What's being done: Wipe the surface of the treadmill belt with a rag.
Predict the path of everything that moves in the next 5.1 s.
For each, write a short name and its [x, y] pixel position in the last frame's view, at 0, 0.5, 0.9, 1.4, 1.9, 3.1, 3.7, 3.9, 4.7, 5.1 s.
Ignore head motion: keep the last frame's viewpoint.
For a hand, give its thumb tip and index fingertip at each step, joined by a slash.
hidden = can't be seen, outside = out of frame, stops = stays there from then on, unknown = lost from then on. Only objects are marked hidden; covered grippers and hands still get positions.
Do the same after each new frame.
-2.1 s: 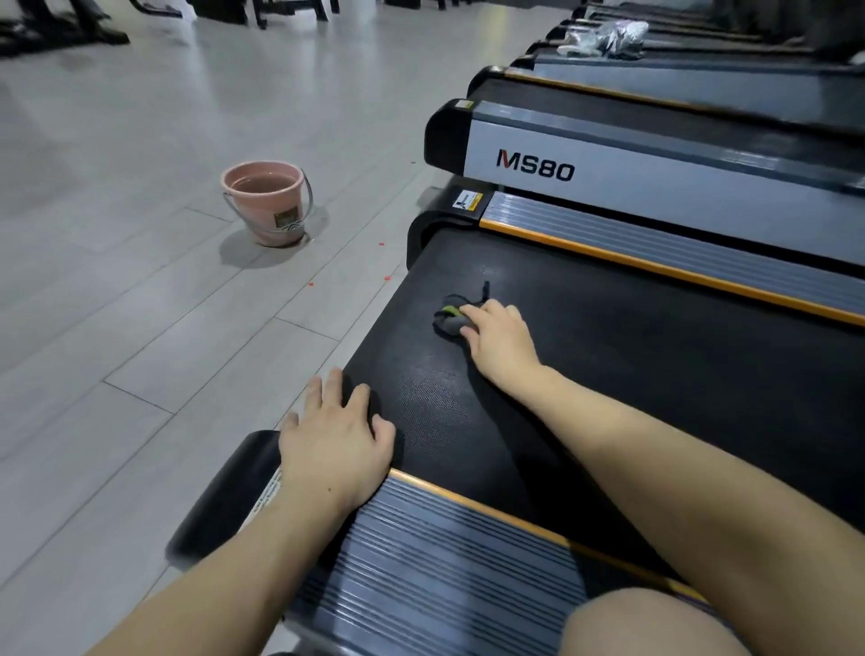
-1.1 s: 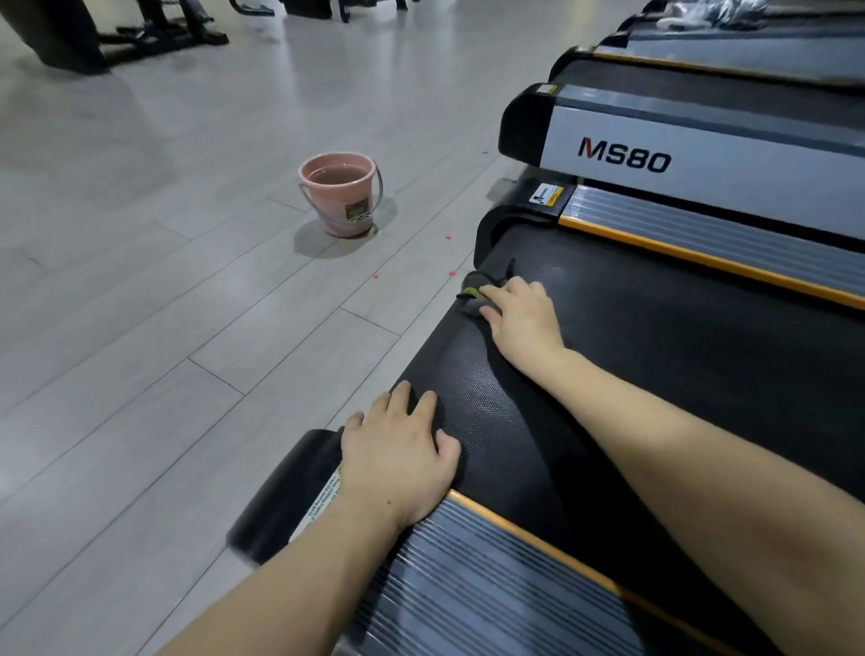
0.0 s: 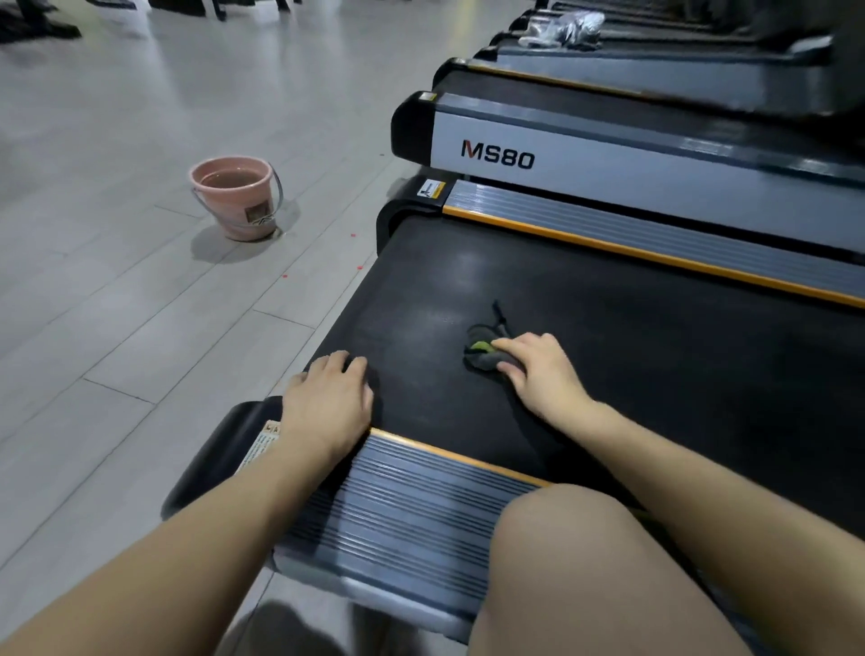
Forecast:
dark gray and green rag: [488, 349] [537, 333] [542, 414] [582, 446] [606, 451] [543, 420] [566, 410] [477, 398] [423, 387] [379, 397]
left hand: [362, 383]/[359, 375] [475, 398]/[470, 380] [472, 405]/[469, 384] [474, 415]/[479, 386] [473, 408]/[472, 389] [406, 417]/[401, 412] [410, 415]/[408, 399] [373, 415]/[375, 397] [315, 426]/[307, 423] [314, 425]/[302, 421]
right hand: [500, 363]/[496, 345] [554, 342]/[541, 326] [567, 427]/[551, 404] [610, 469]/[586, 442] [636, 472]/[616, 444] [557, 428]/[547, 411] [578, 418]/[571, 401] [480, 406]/[471, 389] [439, 399]/[424, 388] [392, 400]/[378, 388]

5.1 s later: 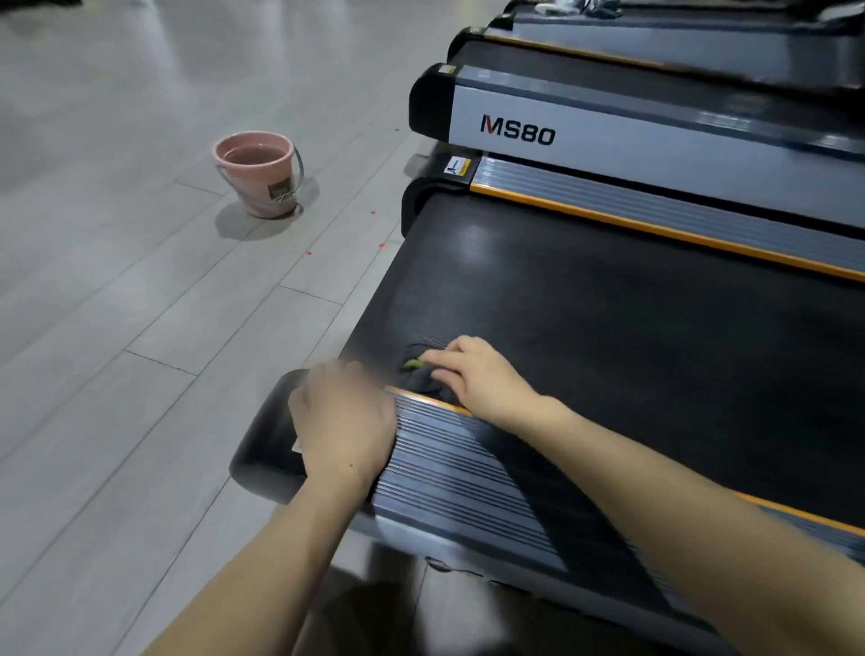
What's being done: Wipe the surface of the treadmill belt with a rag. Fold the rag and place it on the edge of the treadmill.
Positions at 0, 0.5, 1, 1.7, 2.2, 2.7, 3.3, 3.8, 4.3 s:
dark gray and green rag: [424, 368] [409, 373] [413, 374] [428, 379] [615, 420] [585, 437] [554, 447] [536, 477] [534, 495]
left hand: [369, 393]/[355, 388] [370, 390]/[354, 387] [372, 391]/[358, 389] [390, 404]/[378, 398] [451, 411]/[443, 399] [471, 415]/[482, 400] [520, 427]/[508, 373] [474, 445]/[480, 421] [472, 477]/[472, 464]
right hand: [437, 371]/[423, 359] [426, 375]/[407, 366] [429, 378]/[414, 369] [446, 390]/[428, 383] [640, 422]/[619, 409] [600, 410]/[590, 372] [547, 470]/[553, 403] [566, 466]/[550, 453] [550, 475]/[555, 468]

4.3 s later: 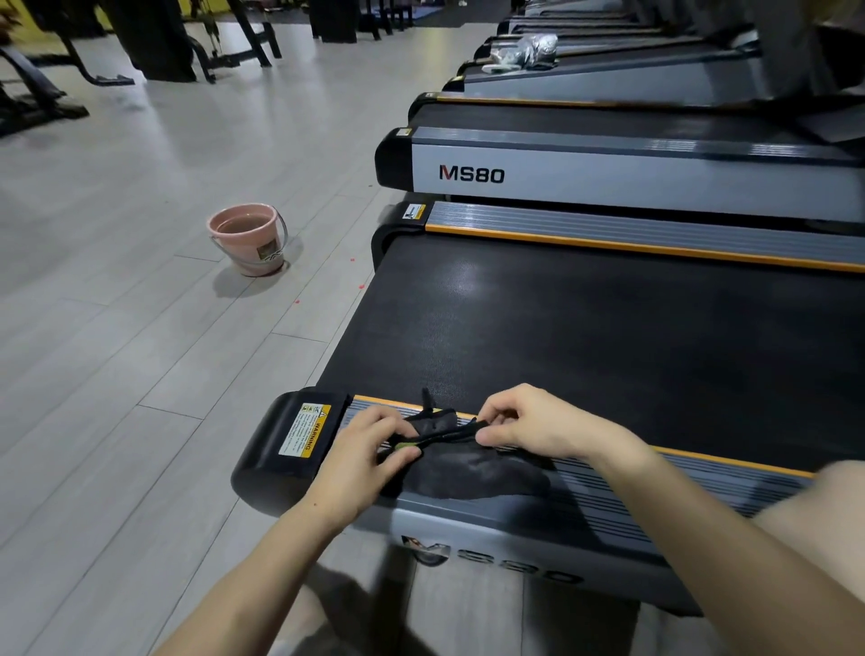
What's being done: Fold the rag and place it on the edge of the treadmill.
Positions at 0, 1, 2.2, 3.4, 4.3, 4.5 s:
dark gray and green rag: [466, 457] [474, 438] [457, 351] [470, 445] [461, 435] [469, 438]
left hand: [418, 450]/[416, 439] [435, 397]/[446, 393] [414, 288]/[418, 286] [443, 453]/[422, 450] [450, 384]/[453, 376] [465, 387]/[500, 382]
right hand: [477, 440]/[481, 434] [485, 397]/[480, 391] [503, 327]/[501, 316] [529, 407]/[529, 410] [503, 436]/[517, 432] [519, 438]/[517, 432]

